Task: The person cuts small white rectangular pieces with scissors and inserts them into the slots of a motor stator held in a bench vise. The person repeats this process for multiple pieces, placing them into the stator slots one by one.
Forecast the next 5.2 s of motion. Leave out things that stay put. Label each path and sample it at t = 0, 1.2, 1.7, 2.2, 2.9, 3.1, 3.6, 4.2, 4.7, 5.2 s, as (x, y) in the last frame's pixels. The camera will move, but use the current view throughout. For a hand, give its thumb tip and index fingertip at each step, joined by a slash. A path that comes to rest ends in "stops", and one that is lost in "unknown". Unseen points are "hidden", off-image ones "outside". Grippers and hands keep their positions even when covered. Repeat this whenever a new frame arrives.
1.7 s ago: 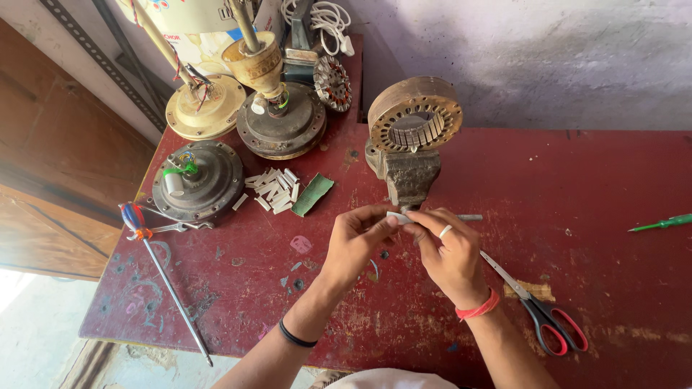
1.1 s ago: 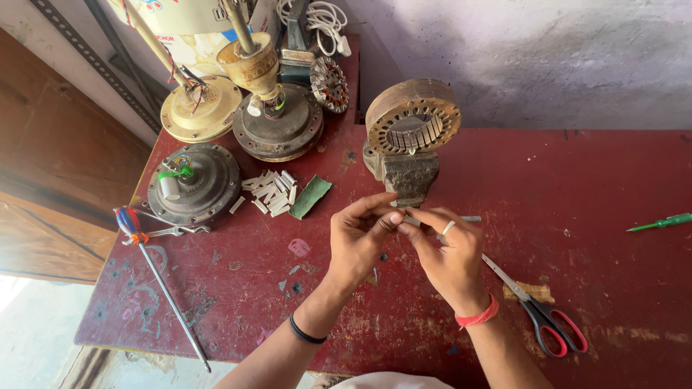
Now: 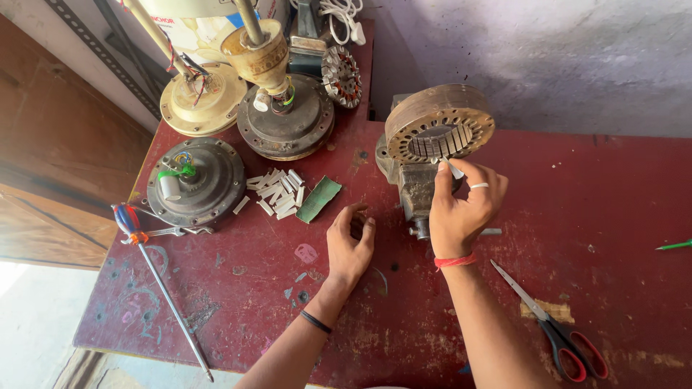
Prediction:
small white paper piece: (453, 169) (443, 164) (443, 161) stops
left hand: (370, 219)/(365, 207) (372, 223)/(367, 208) (371, 221)/(367, 208) (371, 223)/(366, 208) (372, 225)/(368, 212) (372, 224)/(367, 212) (375, 218)/(369, 219) (352, 220)/(349, 216) (289, 225)/(289, 218) (345, 236)/(346, 235)
right hand: (442, 166)/(450, 162) (440, 170)/(449, 164) (441, 168)/(449, 165) (445, 165)/(451, 161) (446, 162)/(456, 158) (449, 179)/(458, 165) (439, 247)/(438, 243) (443, 242)/(443, 238) (443, 244)/(444, 239) (444, 248)/(444, 243)

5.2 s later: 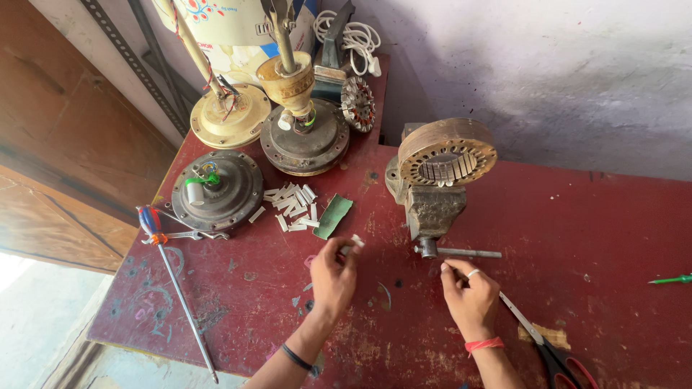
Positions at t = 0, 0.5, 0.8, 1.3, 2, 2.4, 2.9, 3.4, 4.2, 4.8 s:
red and black scissors: (543, 346) (543, 346) (543, 346) (543, 346) (537, 341) (508, 330) (440, 292) (445, 293) (445, 290) (444, 298)
small white paper piece: (348, 249) (325, 231) (393, 264) (382, 278) (377, 272) (384, 262) stops
small white paper piece: (358, 240) (339, 232) stops
left hand: (353, 250)/(353, 249) (331, 231)/(333, 227) (390, 259)/(388, 257) (385, 280)/(384, 271) (371, 276)/(372, 267) (383, 264)/(377, 256) (383, 264)/(375, 243) (380, 258)/(376, 245) (382, 251)/(374, 242) (391, 260)/(370, 243)
right hand: (447, 267)/(447, 262) (420, 275)/(419, 269) (399, 275)/(401, 255) (399, 281)/(399, 284) (505, 297)/(525, 284) (487, 312)/(484, 296) (407, 281)/(402, 272) (412, 286)/(400, 271) (411, 288)/(398, 266) (412, 289)/(396, 263)

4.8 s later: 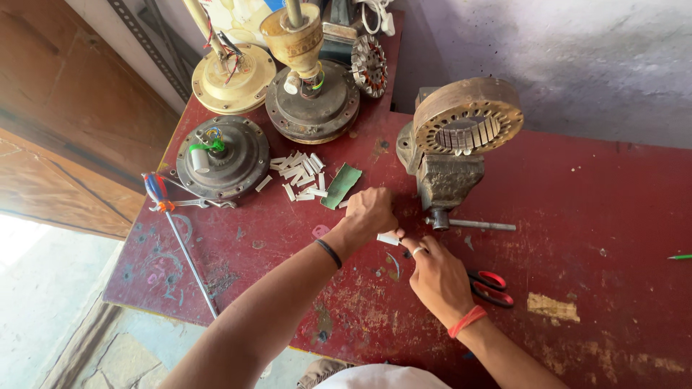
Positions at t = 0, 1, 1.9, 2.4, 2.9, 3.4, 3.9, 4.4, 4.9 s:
red and black scissors: (454, 272) (457, 257) (457, 265) (457, 259) (457, 267) (466, 286) (465, 288) (458, 282) (451, 272)
left hand: (399, 234)/(378, 216) (400, 228)/(388, 215) (402, 235)/(384, 217) (401, 231)/(390, 215) (403, 234)/(391, 217) (386, 240)/(387, 227) (392, 248)/(386, 220) (392, 271)/(391, 238) (392, 271)/(389, 242)
right hand: (421, 263)/(406, 237) (421, 257)/(406, 237) (419, 257)/(406, 240) (419, 256)/(407, 240) (416, 260)/(406, 247) (420, 266)/(417, 257) (420, 261)/(419, 257) (409, 248)/(415, 251) (401, 242)/(410, 247)

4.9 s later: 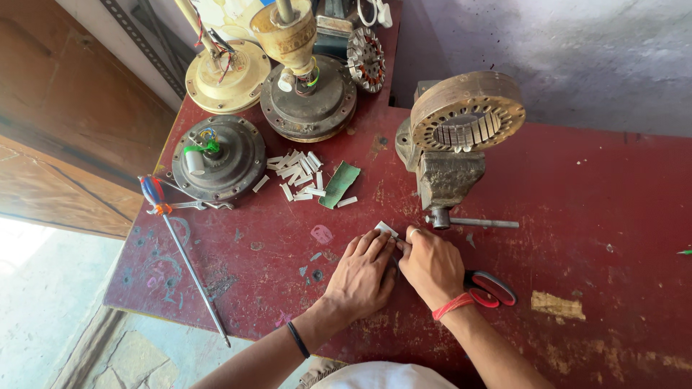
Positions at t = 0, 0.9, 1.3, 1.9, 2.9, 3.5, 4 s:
red and black scissors: (454, 272) (455, 274) (452, 276) (458, 275) (446, 259) (469, 281) (452, 271)
left hand: (393, 272)/(390, 242) (395, 276)/(391, 243) (396, 277)/(391, 241) (383, 258)/(381, 232) (384, 253)/(388, 232) (391, 255)/(389, 228) (394, 235)/(384, 226)
right hand: (403, 241)/(412, 246) (405, 245)/(414, 248) (403, 251)/(413, 245) (417, 251)/(416, 249) (414, 266)/(406, 255) (429, 258)/(425, 248) (415, 258)/(405, 245)

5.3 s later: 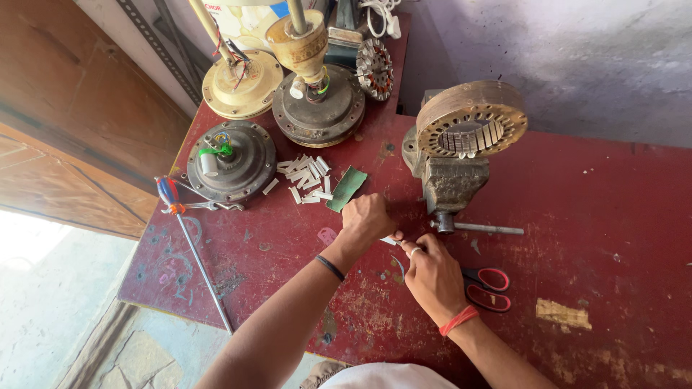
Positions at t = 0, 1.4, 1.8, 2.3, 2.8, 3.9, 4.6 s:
red and black scissors: (452, 272) (467, 276) (462, 271) (454, 266) (448, 261) (557, 324) (565, 326)
left hand: (403, 233)/(376, 219) (391, 238)/(387, 228) (391, 241)/(384, 232) (388, 246)/(367, 224) (383, 240)/(373, 211) (375, 249)/(376, 229) (379, 243)/(374, 228)
right hand: (414, 256)/(407, 243) (422, 248)/(421, 249) (412, 248)/(418, 248) (407, 246)/(410, 241) (405, 245)/(405, 245) (514, 285)/(516, 282) (385, 250)/(399, 230)

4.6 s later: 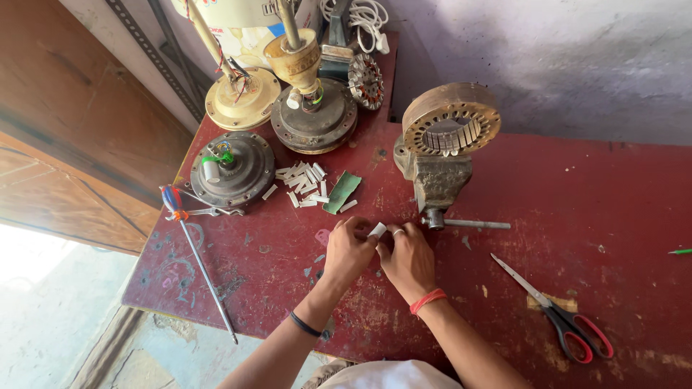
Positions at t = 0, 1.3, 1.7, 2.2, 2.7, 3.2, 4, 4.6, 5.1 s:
small white paper piece: (377, 231) (412, 214) (413, 220) (413, 224) (444, 170) (438, 157) stops
left hand: (373, 238)/(368, 224) (405, 217)/(406, 206) (407, 221)/(409, 212) (408, 228)/(412, 218) (392, 206)/(385, 207) (394, 210)/(389, 207) stops
right hand: (380, 245)/(392, 226) (417, 225)/(420, 205) (420, 229)/(420, 216) (415, 233)/(416, 223) (440, 171)/(446, 169) (438, 162)/(444, 160) (440, 159)/(443, 166) (438, 158)/(439, 166) (436, 157)/(440, 161)

